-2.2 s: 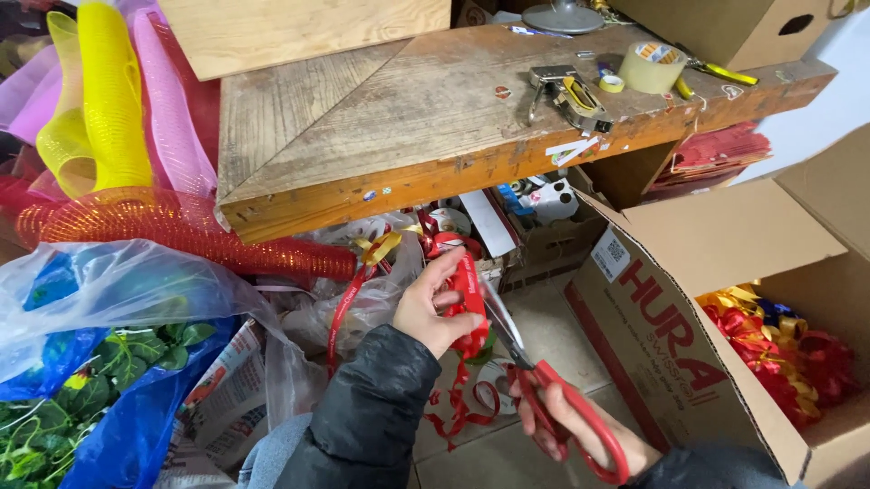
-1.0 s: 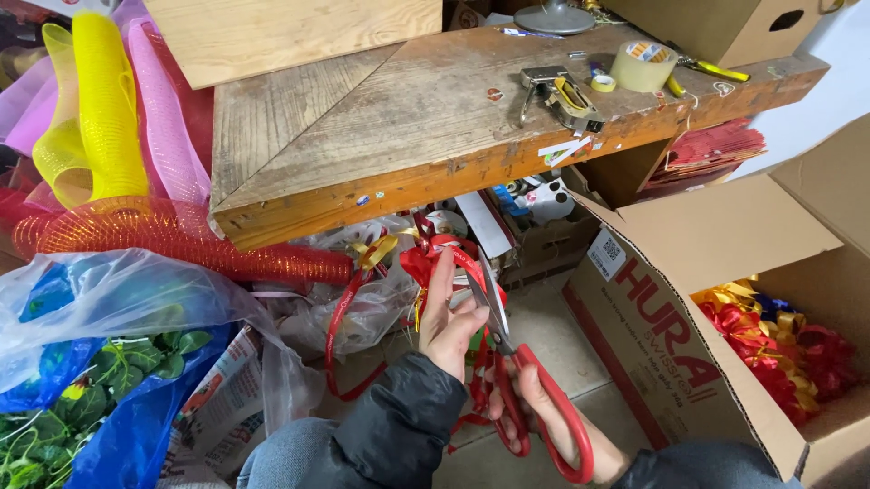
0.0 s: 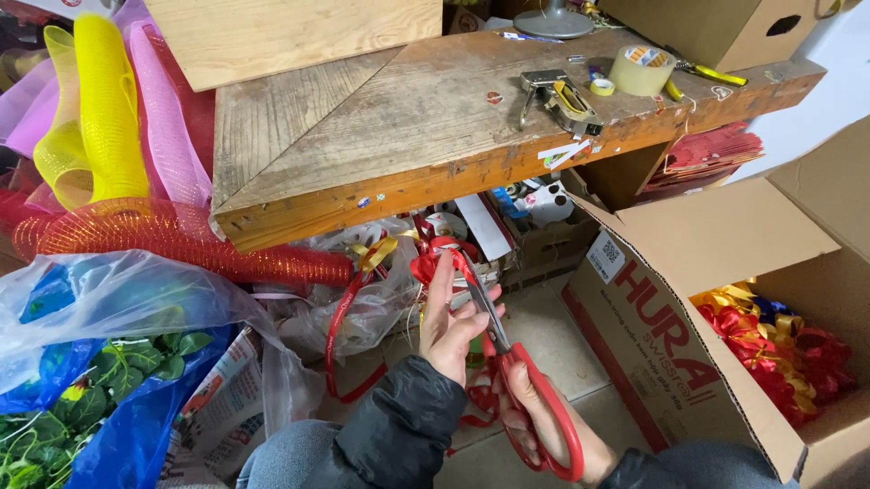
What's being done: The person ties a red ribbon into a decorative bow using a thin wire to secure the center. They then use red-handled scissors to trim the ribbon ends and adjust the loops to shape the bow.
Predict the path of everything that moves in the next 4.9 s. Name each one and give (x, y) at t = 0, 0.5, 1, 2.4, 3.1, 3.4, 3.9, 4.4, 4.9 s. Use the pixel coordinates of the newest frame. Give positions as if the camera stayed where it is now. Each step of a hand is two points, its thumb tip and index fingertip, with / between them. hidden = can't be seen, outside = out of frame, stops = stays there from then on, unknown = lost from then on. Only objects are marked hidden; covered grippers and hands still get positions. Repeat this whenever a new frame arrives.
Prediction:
red-handled scissors: (514, 367) (512, 196) (415, 137) (422, 136) stops
red printed ribbon: (457, 261) (432, 263) (427, 289) (458, 393) (432, 340) (465, 400) (499, 376) (537, 282) (528, 329)
left hand: (483, 312)/(448, 255) (429, 289)/(409, 252) (404, 276)/(414, 255) (441, 285)/(450, 277) (440, 278)/(449, 269) (451, 282)/(452, 274) (481, 307)/(475, 294) (451, 308)/(472, 287) (495, 346)/(506, 336)
right hand: (515, 361)/(500, 400) (499, 210)/(538, 188) (436, 164)/(427, 145) (484, 401)/(491, 397) (482, 410)/(488, 399) (491, 401)/(491, 390) (522, 352)/(526, 320) (631, 268)/(627, 259) (570, 323)/(549, 308)

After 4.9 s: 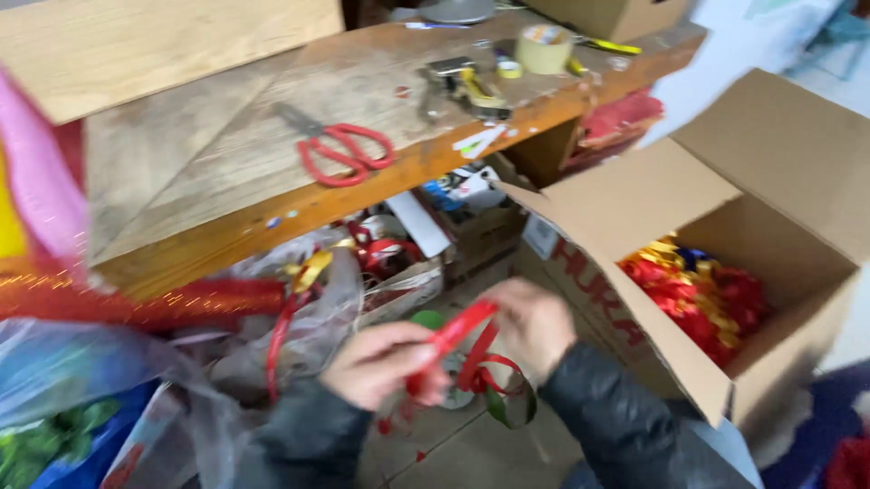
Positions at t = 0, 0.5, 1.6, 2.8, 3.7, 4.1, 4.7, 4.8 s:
red printed ribbon: (462, 329) (476, 322) (464, 327) (468, 345) (437, 324) (437, 320) (448, 323) (449, 322)
left hand: (429, 354)/(441, 341) (437, 356)/(447, 340) (442, 350)/(452, 337) (469, 366)/(471, 366) (443, 333)/(442, 327) (442, 334)/(439, 323) (453, 337)/(452, 325) (454, 337)/(452, 325)
right hand: (503, 314)/(480, 303) (524, 295)/(514, 283) (496, 308)/(501, 269) (479, 323)/(459, 322) (641, 299)/(648, 301) (698, 273)/(692, 280) (485, 338)/(479, 323) (486, 338)/(480, 324)

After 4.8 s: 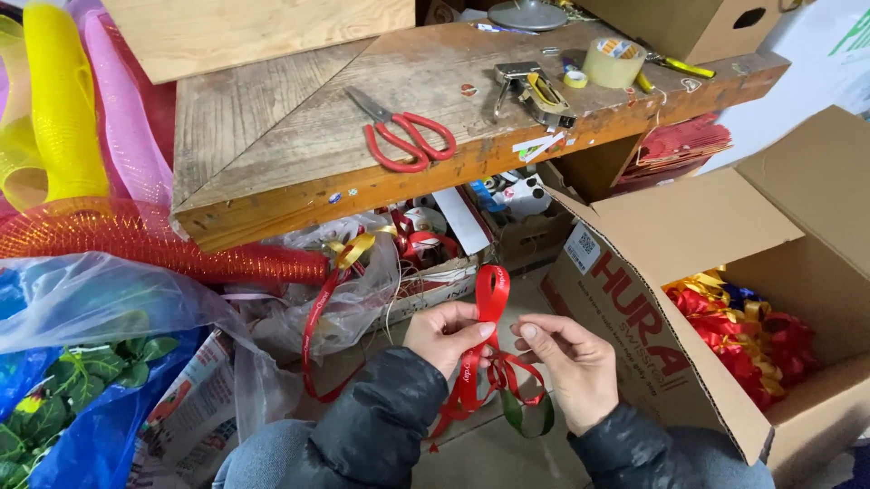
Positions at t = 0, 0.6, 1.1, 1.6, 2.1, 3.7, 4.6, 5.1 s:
red printed ribbon: (489, 312) (489, 318) (495, 325) (497, 317) (499, 316) (507, 321) (580, 259) (546, 284)
thin wire: (517, 348) (509, 333) (499, 337) (501, 335) (503, 333) hidden hidden hidden
left hand: (492, 328)/(491, 317) (492, 329)/(491, 320) (495, 336)/(499, 323) (488, 326)/(489, 313) (487, 328)/(488, 303) (504, 342)/(489, 295) (425, 324)/(445, 281) unknown
right hand: (527, 332)/(521, 318) (521, 338)/(517, 329) (510, 345)/(503, 335) (514, 341)/(505, 332) (518, 340)/(507, 331) (510, 339)/(495, 331) (601, 286)/(585, 268) unknown

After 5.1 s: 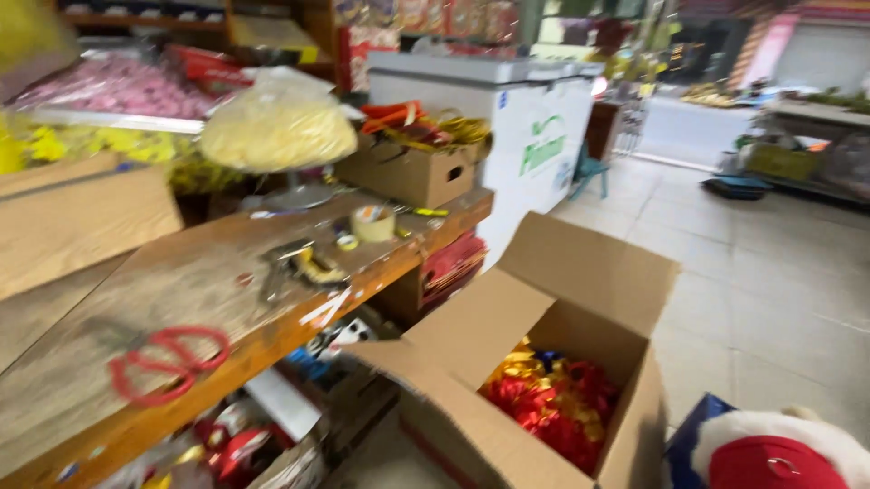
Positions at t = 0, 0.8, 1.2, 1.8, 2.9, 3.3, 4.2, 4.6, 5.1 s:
red printed ribbon: (350, 463) outside outside outside outside outside outside outside outside

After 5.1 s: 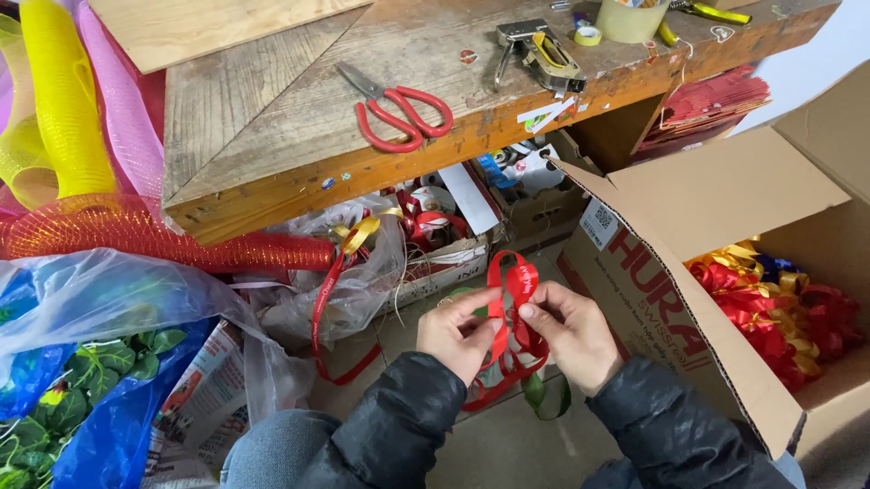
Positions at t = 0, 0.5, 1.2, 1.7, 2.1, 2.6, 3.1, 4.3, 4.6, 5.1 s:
red printed ribbon: (518, 307) (521, 307) (506, 316) (589, 241) (465, 425) (509, 367) (488, 314) (520, 312) (519, 310) (501, 317)
left hand: (492, 325)/(495, 293) (517, 322)/(507, 287) (503, 334)/(505, 300) (507, 362)/(505, 296) (414, 280)/(408, 237) (505, 399)/(515, 341) (466, 292)/(464, 278) (501, 326)/(487, 278) (500, 332)/(490, 289) (493, 333)/(493, 291)
right hand: (516, 306)/(514, 310) (520, 302)/(514, 294) (495, 317)/(494, 317) (597, 247)/(598, 244) (488, 468)/(466, 468) (494, 392)/(491, 401) (502, 325)/(498, 327) (519, 301)/(509, 302) (516, 303)/(507, 304) (502, 308)/(501, 314)

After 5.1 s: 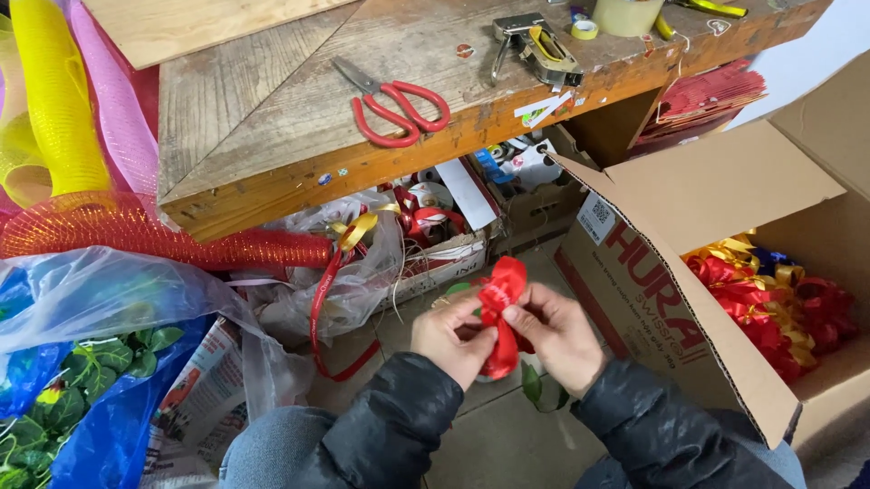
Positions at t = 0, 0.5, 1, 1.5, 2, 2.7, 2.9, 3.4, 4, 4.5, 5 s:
red printed ribbon: (500, 312) (512, 308) (535, 324) (531, 312) (522, 309) (519, 307) (513, 309) (512, 298) (545, 303) (522, 342) (479, 342)
left hand: (493, 328)/(492, 287) (495, 329)/(498, 273) (489, 316)/(495, 300) (495, 317)/(492, 296) (500, 324)/(503, 293) (501, 325)/(500, 289) (500, 327)/(503, 291) (503, 332)/(495, 280) (449, 342)/(471, 347) (488, 313)/(494, 356) (464, 291)/(466, 286)
right hand: (502, 304)/(501, 309) (503, 305)/(499, 303) (527, 331)/(516, 333) (536, 310)/(529, 307) (526, 304)/(516, 299) (510, 307)/(505, 301) (501, 310)/(497, 301) (505, 301)/(497, 289) (561, 293)/(536, 302) (500, 357)/(502, 372) (497, 357)/(475, 354)

